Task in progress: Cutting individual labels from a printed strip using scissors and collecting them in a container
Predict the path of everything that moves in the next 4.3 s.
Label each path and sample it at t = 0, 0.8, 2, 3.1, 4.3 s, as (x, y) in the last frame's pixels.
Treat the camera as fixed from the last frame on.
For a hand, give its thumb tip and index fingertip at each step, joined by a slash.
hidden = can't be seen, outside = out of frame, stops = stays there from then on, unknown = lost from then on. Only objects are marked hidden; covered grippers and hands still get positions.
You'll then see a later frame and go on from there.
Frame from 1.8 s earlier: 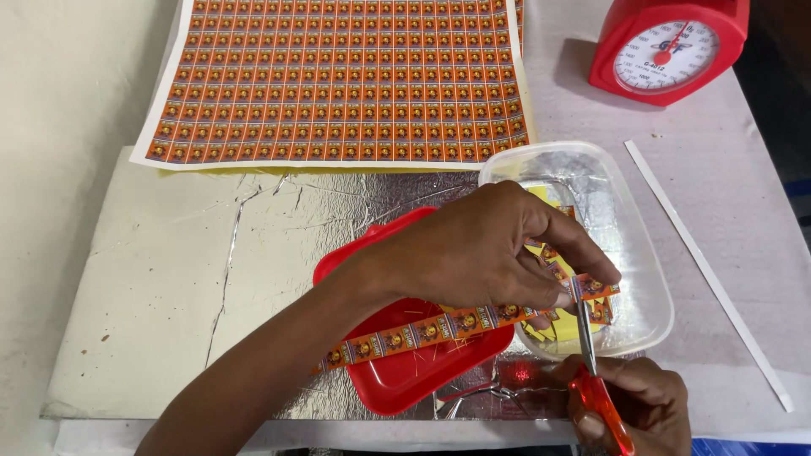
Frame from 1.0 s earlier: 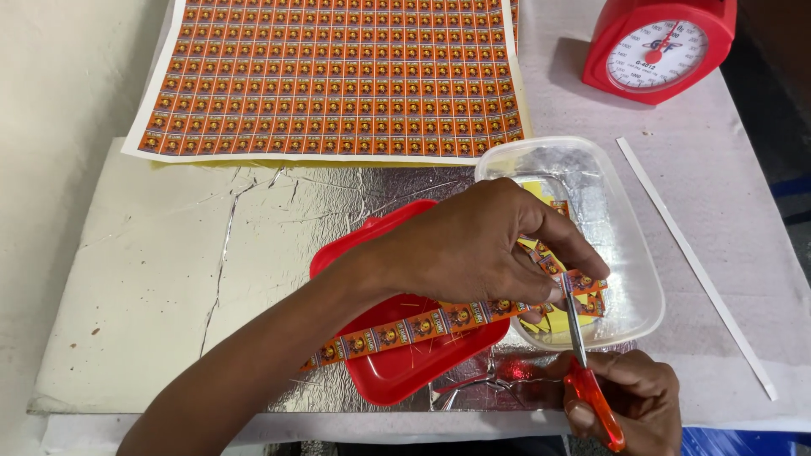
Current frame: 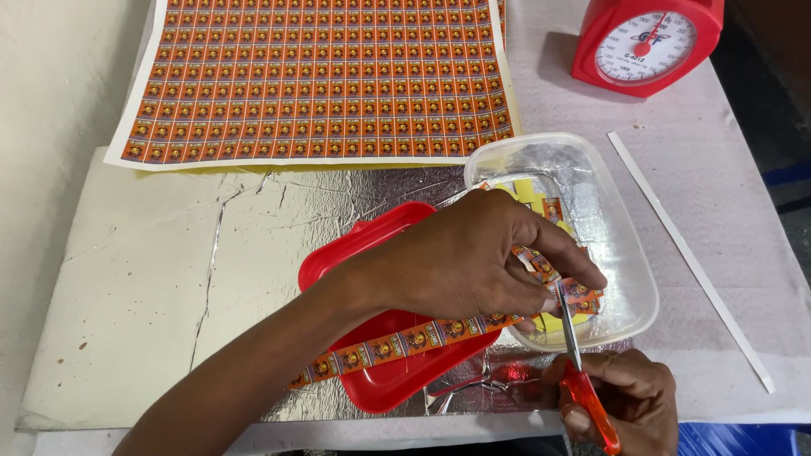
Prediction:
red-handled scissors: (578, 374) (578, 375) (579, 376) (579, 375) (623, 377)
strip of orange printed labels: (435, 333) (437, 335) (439, 338) (441, 341) (412, 323)
left hand: (549, 303)/(596, 289) (551, 302)/(601, 295) (552, 307)/(604, 300) (564, 311)/(608, 303) (548, 273)/(545, 249)
right hand: (567, 413)/(564, 363) (564, 411)/(555, 371) (568, 415)/(559, 370) (563, 410)/(554, 376) (600, 411)/(581, 368)

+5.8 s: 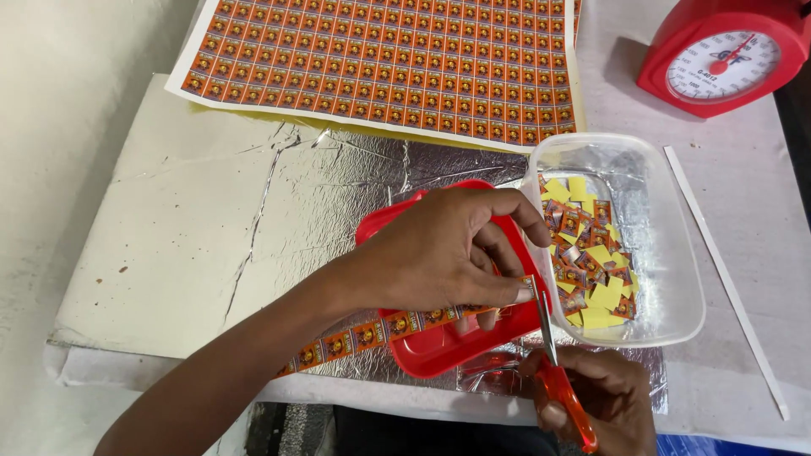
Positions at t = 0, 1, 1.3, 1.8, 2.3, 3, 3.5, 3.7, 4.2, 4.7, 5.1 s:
red-handled scissors: (555, 369) (551, 369) (550, 368) (549, 369) (549, 373) (549, 374) (546, 373) (548, 375) (544, 371) (569, 371) (663, 405)
strip of orange printed labels: (405, 324) (404, 326) (405, 326) (406, 327) (406, 333) (408, 336) (408, 335) (409, 336) (407, 335) (428, 301) (513, 305)
left hand: (529, 299)/(539, 256) (527, 299)/(550, 243) (525, 298)/(550, 239) (528, 299)/(556, 239) (523, 307)/(559, 245) (527, 310)/(563, 253) (526, 309)/(563, 252) (525, 317)/(564, 257) (524, 315)/(562, 258) (558, 259)/(542, 234) (686, 273)/(702, 256)
right hand: (540, 405)/(530, 365) (532, 406)/(522, 370) (529, 405)/(519, 371) (530, 404)/(521, 377) (531, 409)/(520, 381) (529, 407)/(518, 373) (523, 408)/(515, 370) (527, 409)/(514, 375) (524, 408)/(513, 373) (555, 409)/(539, 377) (640, 440)/(612, 389)

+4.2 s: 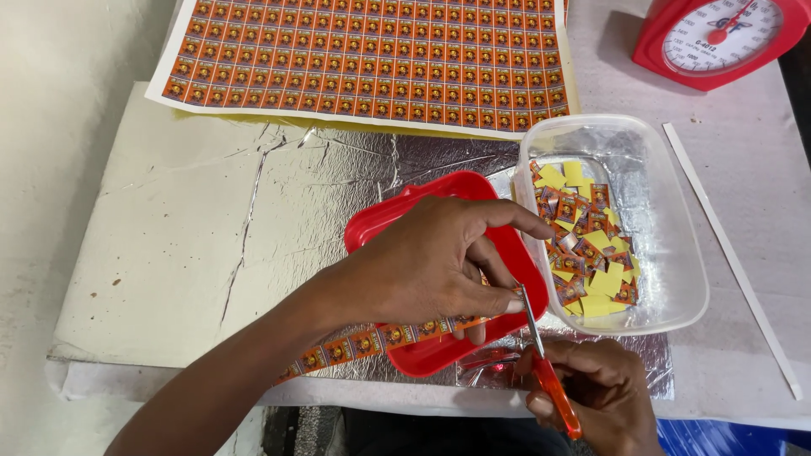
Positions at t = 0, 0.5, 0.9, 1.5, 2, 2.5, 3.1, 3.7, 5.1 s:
red-handled scissors: (544, 362) (569, 361) (665, 392) (645, 366) (642, 360) (625, 363) (620, 363) (618, 363) (626, 367)
strip of orange printed labels: (399, 334) (415, 299) (502, 299) (491, 301) (488, 297) (488, 313) (485, 311) (490, 312) (496, 320)
left hand: (517, 308)/(554, 247) (547, 250)/(529, 225) (680, 259)/(697, 240) (610, 261)/(663, 255) (618, 256)/(656, 255) (607, 287)/(659, 275) (609, 297)/(660, 277) (611, 292)/(663, 277) (617, 297)/(670, 289)
right hand: (525, 400)/(512, 366) (555, 401)/(539, 368) (642, 430)/(613, 378) (632, 403)/(608, 353) (631, 398)/(600, 357) (619, 408)/(594, 368) (610, 405)/(598, 368) (606, 402)/(592, 371) (616, 405)/(596, 382)

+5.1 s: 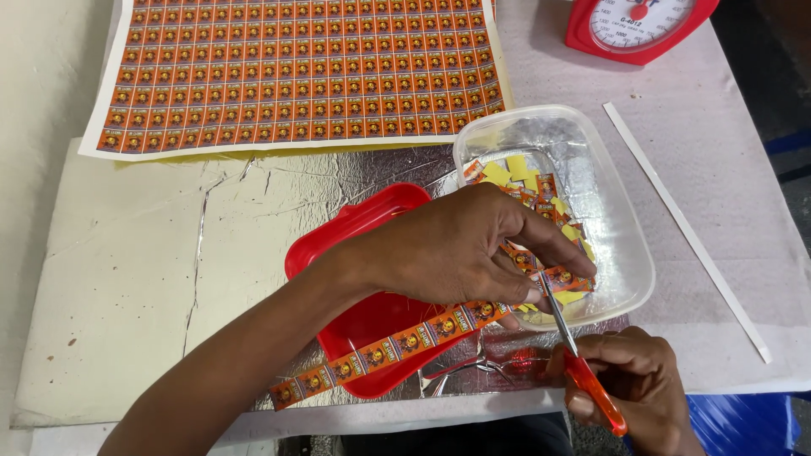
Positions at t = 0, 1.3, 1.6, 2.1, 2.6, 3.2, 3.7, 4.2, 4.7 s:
red-handled scissors: (577, 358) (575, 357) (577, 359) (600, 362) (606, 361) (586, 365) (516, 378) (508, 373) (505, 373)
strip of orange printed labels: (428, 333) (423, 344) (421, 345) (409, 343) (409, 349) (351, 325) (339, 356) (343, 351) (344, 351)
left hand: (542, 295)/(590, 281) (549, 303)/(595, 286) (548, 312)/(595, 289) (541, 299)/(590, 272) (538, 295)/(587, 244) (481, 263)/(495, 221) (441, 315)/(465, 258) (445, 317)/(466, 256) (445, 318)/(470, 252)
right hand: (567, 399)/(552, 377) (562, 394)/(549, 373) (568, 399)/(552, 373) (589, 403)/(571, 366) (592, 399)/(570, 368) (564, 401)/(556, 363) (504, 426)/(485, 388) (501, 420)/(481, 382) (495, 421)/(478, 390)

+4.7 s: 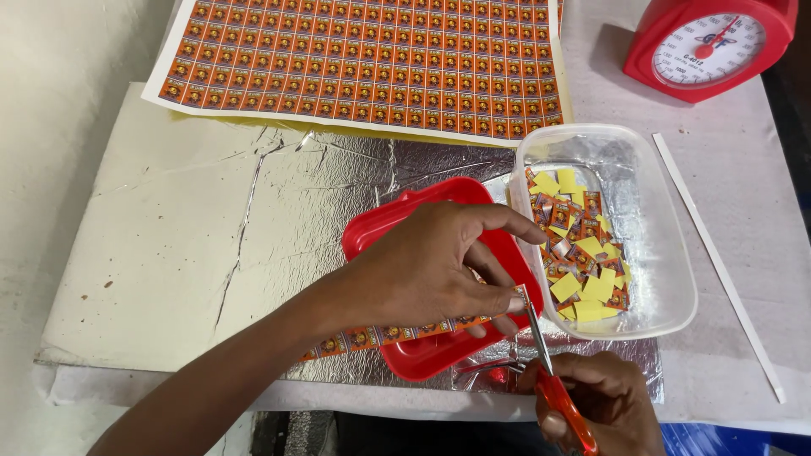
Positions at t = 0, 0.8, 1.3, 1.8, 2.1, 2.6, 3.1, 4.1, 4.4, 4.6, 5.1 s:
red-handled scissors: (550, 375) (547, 374) (550, 379) (546, 379) (549, 381) (549, 381) (549, 382) (544, 377) (547, 375) (550, 374) (669, 397)
strip of orange printed labels: (408, 329) (411, 329) (417, 334) (416, 335) (418, 337) (420, 338) (419, 341) (412, 340) (409, 320) (411, 318) (527, 303)
left hand: (520, 310)/(544, 250) (521, 311)/(547, 253) (524, 315)/(553, 257) (521, 313)/(554, 257) (524, 318)/(557, 261) (526, 321)/(560, 261) (530, 325)/(558, 264) (525, 329)/(548, 264) (518, 298)/(506, 275) (528, 280)/(515, 262) (656, 278)/(686, 277)
right hand: (542, 419)/(517, 389) (530, 414)/(521, 389) (537, 419)/(522, 391) (529, 418)/(522, 389) (531, 416)/(522, 394) (537, 421)/(523, 392) (535, 421)/(522, 396) (534, 417)/(517, 387) (538, 419)/(522, 394) (542, 417)/(525, 390) (664, 441)/(616, 396)

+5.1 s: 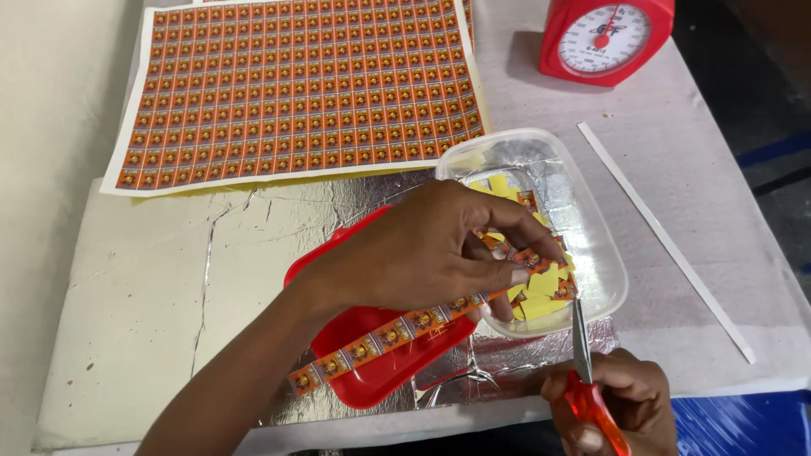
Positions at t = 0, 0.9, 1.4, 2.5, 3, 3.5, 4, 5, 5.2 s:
red-handled scissors: (587, 384) (567, 359) stops
left hand: (529, 278)/(557, 272) (527, 298)/(558, 270) (521, 294)/(553, 274) (523, 294)/(555, 270) (522, 293)/(554, 270) (524, 295)/(556, 272) (530, 298)/(558, 274) stops
right hand: (578, 429)/(547, 391) (562, 398)/(542, 378) (558, 403)/(538, 375) (557, 401)/(540, 377) (552, 398)/(534, 375) (556, 398)/(539, 383) (550, 397)/(534, 373) (550, 398)/(536, 376) (553, 397)/(539, 378)

